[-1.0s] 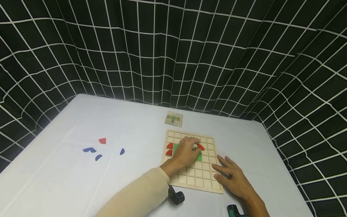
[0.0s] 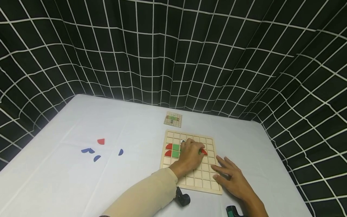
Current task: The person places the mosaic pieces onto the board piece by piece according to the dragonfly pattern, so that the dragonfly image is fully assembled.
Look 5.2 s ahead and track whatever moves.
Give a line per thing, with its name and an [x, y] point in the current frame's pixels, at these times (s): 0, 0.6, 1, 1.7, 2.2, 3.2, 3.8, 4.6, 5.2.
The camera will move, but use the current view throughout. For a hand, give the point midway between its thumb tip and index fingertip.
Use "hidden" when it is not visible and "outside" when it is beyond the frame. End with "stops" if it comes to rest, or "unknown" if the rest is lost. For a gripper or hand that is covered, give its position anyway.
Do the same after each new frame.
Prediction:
left hand: [208, 150] [207, 151] [206, 150] [208, 151] [208, 151] [207, 146] [182, 137] [122, 129] [99, 136]

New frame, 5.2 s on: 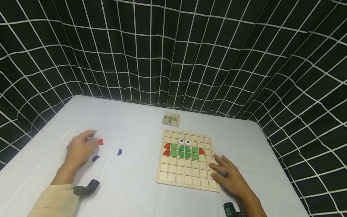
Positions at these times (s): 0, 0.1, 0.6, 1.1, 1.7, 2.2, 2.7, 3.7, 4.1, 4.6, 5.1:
red quarter-circle mosaic piece: [100, 142] [100, 141] [107, 142] [111, 140] [117, 140] [142, 137] [178, 143] [202, 156] stops
left hand: [98, 136] [99, 138] [106, 140] [112, 139] [118, 139] [144, 136] [181, 141] [206, 155] [208, 157] [207, 157] [199, 152]

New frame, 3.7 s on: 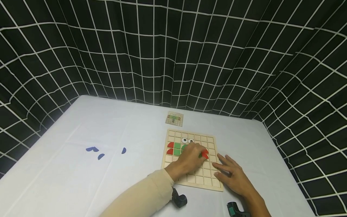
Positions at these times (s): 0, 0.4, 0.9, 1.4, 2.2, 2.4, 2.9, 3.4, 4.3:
blue semicircle mosaic piece: [124, 151] [124, 151] [124, 151] [124, 151] [124, 151] [124, 151] [124, 151] [124, 149] [138, 147]
left hand: [210, 155] [211, 156] [210, 156] [202, 152] [158, 140] [146, 139] [128, 142] [126, 146] [144, 146]

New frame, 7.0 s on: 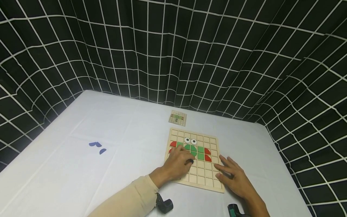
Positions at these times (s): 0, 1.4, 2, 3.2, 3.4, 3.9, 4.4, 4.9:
blue semicircle mosaic piece: [102, 151] [102, 151] [102, 151] [108, 150] [107, 151] [110, 148] [140, 149] [176, 154]
left hand: [197, 162] [130, 142] [106, 144] [114, 151] [112, 150] [116, 148] [147, 150] [184, 155]

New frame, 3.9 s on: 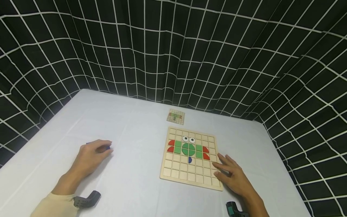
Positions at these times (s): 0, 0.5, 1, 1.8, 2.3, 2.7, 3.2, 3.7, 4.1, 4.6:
blue semicircle mosaic piece: [108, 148] [138, 148] [175, 153] [185, 158] stops
left hand: [114, 148] [145, 149] [183, 154] [194, 158] [192, 158] [191, 158] [183, 153] [156, 145] [124, 137] [98, 137]

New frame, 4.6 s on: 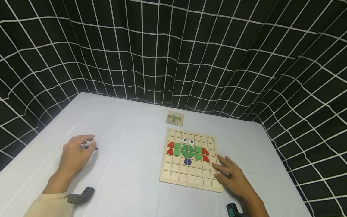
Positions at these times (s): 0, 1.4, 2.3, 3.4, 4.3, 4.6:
blue semicircle mosaic piece: [87, 147] [93, 147] [94, 144] [148, 142] [185, 162] [191, 166]
left hand: [97, 140] [95, 146] [95, 143] [152, 142] [189, 163] [196, 167]

